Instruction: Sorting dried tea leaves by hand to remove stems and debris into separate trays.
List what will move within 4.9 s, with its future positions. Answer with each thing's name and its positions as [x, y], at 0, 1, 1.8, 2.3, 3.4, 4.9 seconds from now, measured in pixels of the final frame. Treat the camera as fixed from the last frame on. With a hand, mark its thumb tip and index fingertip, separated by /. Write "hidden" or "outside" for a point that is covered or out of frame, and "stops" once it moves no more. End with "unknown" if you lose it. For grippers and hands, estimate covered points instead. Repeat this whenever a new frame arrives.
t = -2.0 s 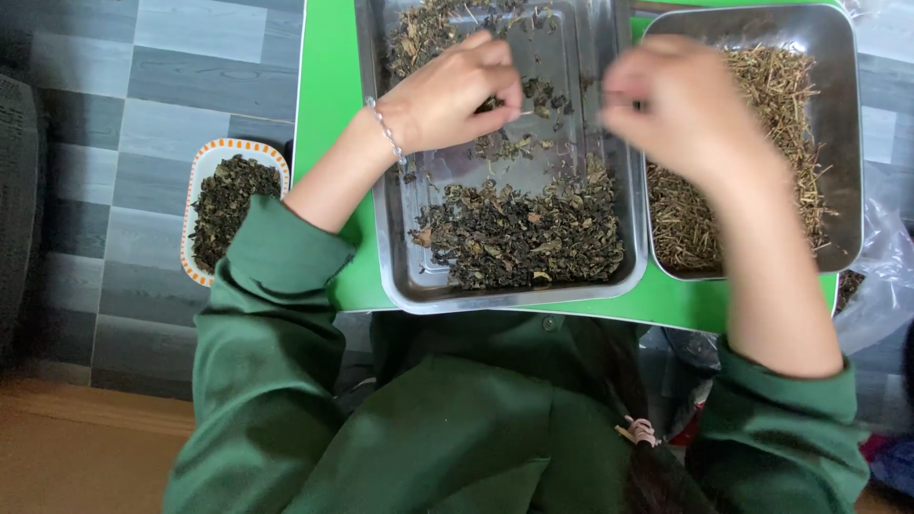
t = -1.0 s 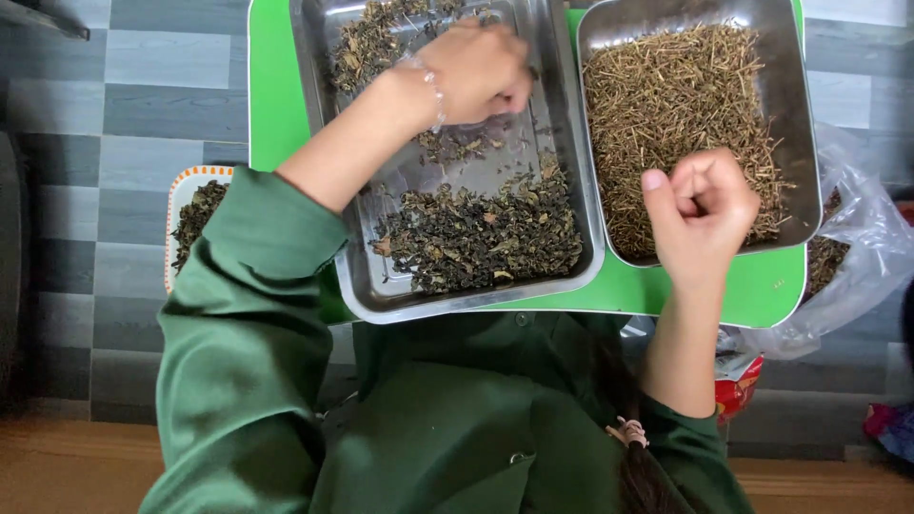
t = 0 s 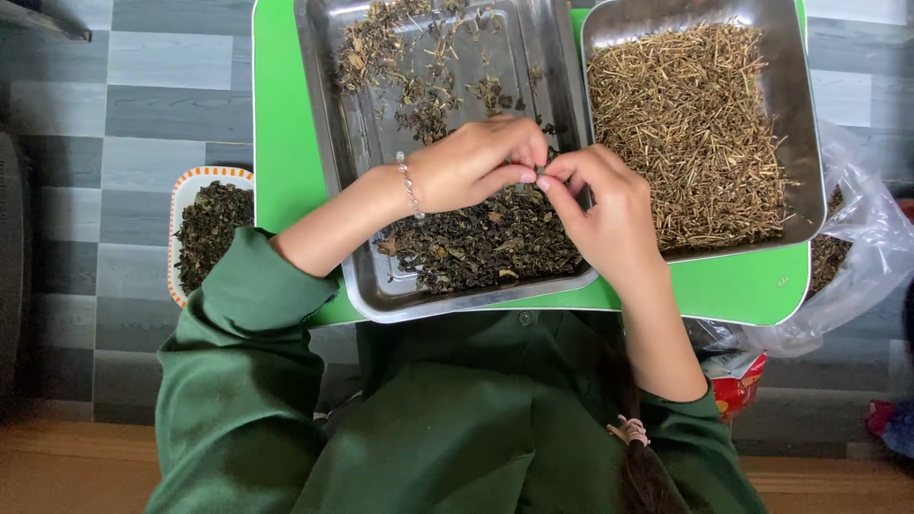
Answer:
left hand: [537, 177]/[535, 167] [505, 163]/[508, 166] [458, 109]/[484, 112] [458, 95]/[500, 90] [470, 87]/[481, 82] [438, 130]/[440, 123]
right hand: [549, 178]/[550, 173] [563, 187]/[562, 190] [646, 170]/[645, 166] [621, 174]/[628, 175] [614, 178]/[619, 179] [530, 181]/[527, 161]

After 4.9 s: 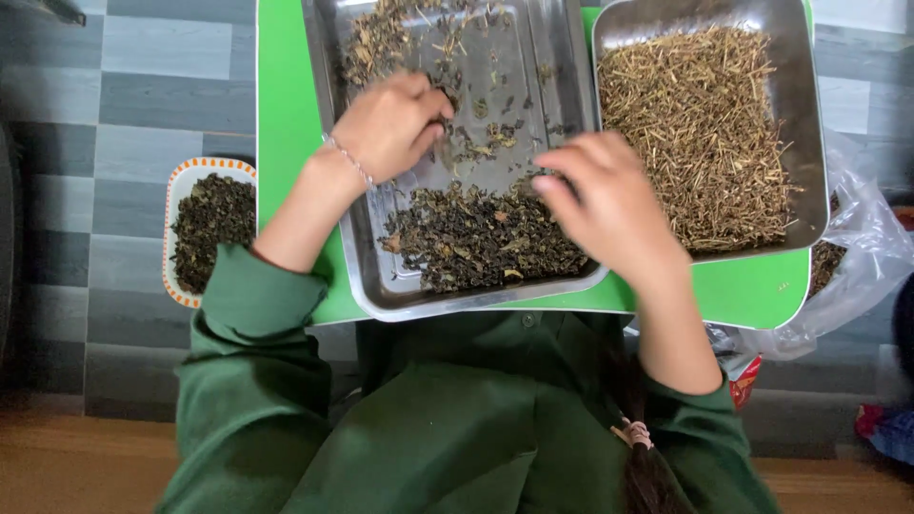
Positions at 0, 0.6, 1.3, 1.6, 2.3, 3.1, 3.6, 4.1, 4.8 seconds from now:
left hand: [445, 128]/[447, 120] [427, 140]/[449, 107] [417, 129]/[429, 113] [424, 129]/[431, 130] [423, 138]/[430, 135] [449, 120]/[446, 119] [475, 150]/[479, 145] stops
right hand: [539, 181]/[536, 160] [504, 183]/[473, 156] [499, 183]/[463, 172] [497, 181]/[469, 162] [493, 170]/[475, 158] [516, 172]/[509, 173] [501, 152]/[500, 156] [495, 148]/[497, 148] [485, 152]/[481, 141]

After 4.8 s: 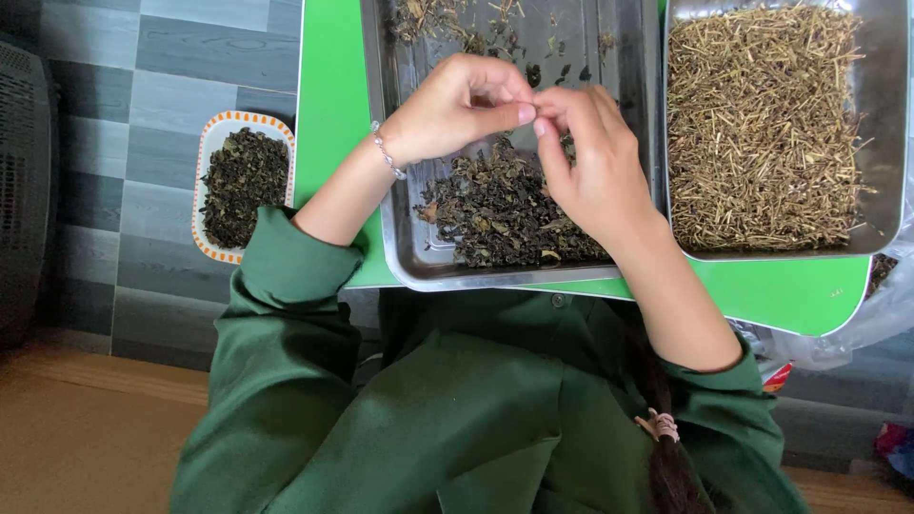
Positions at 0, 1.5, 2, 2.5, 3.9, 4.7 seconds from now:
left hand: [537, 116]/[538, 119] [458, 94]/[463, 94] [451, 105]/[468, 90] [467, 85]/[469, 88] [471, 77]/[474, 81] [485, 97]/[482, 104]
right hand: [542, 122]/[539, 110] [606, 145]/[614, 167] [538, 179]/[553, 168] [537, 173]/[548, 164] [535, 173]/[546, 168] [560, 156]/[510, 119]

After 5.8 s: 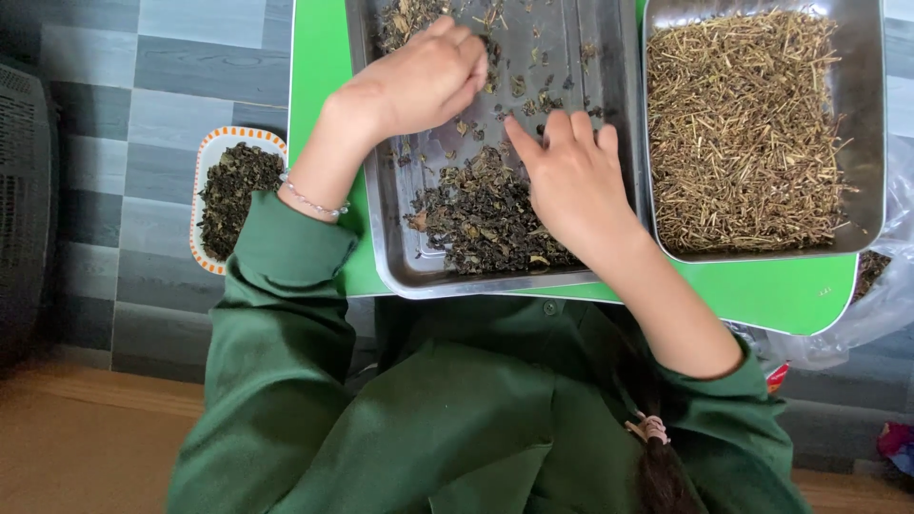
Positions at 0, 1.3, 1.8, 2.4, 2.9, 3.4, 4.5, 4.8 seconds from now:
yellowish dried tea leaf: hidden hidden [486, 82] [486, 82] [487, 86] hidden [539, 150] hidden
left hand: [476, 77]/[467, 84] [575, 33]/[579, 21] [465, 63]/[479, 67] [465, 74]/[474, 75] [470, 83]/[472, 81] [473, 78]/[470, 81] [530, 141]/[537, 143] [479, 114]/[481, 104]
right hand: [556, 166]/[514, 119] [517, 195]/[523, 193] [516, 196]/[525, 201] [513, 186]/[522, 182] [511, 186]/[520, 183] [511, 187]/[520, 183] [542, 151]/[544, 162] [550, 157]/[551, 160]

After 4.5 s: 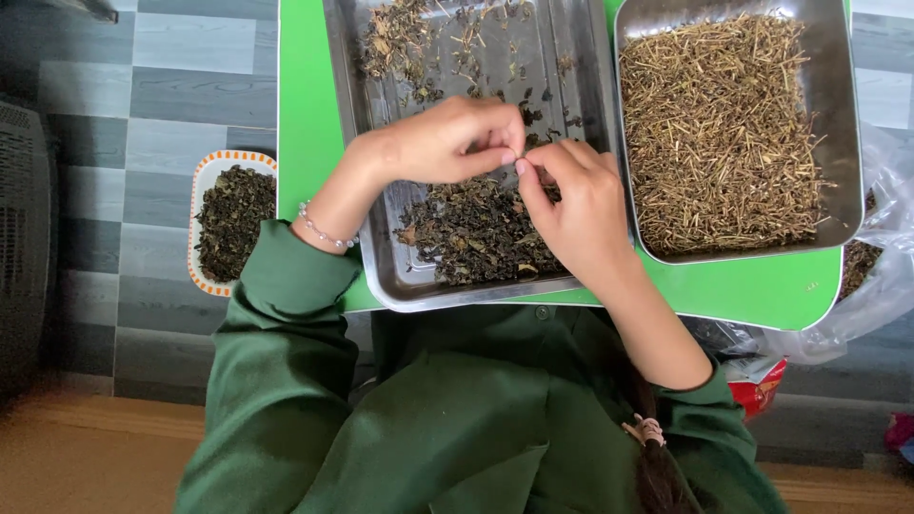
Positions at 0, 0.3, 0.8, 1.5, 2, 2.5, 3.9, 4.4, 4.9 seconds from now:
left hand: [509, 152]/[515, 153] [459, 128]/[460, 119] [438, 99]/[444, 117] [535, 168]/[535, 169] [544, 177]/[548, 184] [435, 86]/[441, 71] [430, 85]/[440, 76] unknown
right hand: [520, 161]/[523, 172] [528, 167]/[530, 169] [531, 161]/[531, 160] [545, 171]/[538, 168] [553, 178]/[548, 177] [687, 169]/[699, 178] [507, 107]/[515, 112] [511, 134]/[506, 149] [654, 110]/[668, 143]

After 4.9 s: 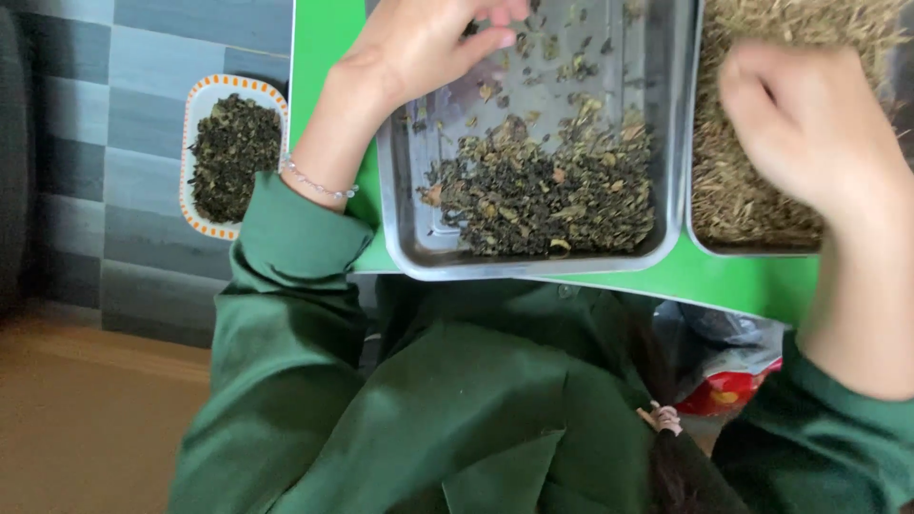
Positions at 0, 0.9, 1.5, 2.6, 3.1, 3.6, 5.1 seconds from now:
right hand: [738, 77]/[744, 119] [547, 26]/[551, 46] [711, 135]/[714, 128] [598, 117]/[567, 72] [566, 166]/[547, 122] [512, 148]/[521, 89] [601, 54]/[585, 36]

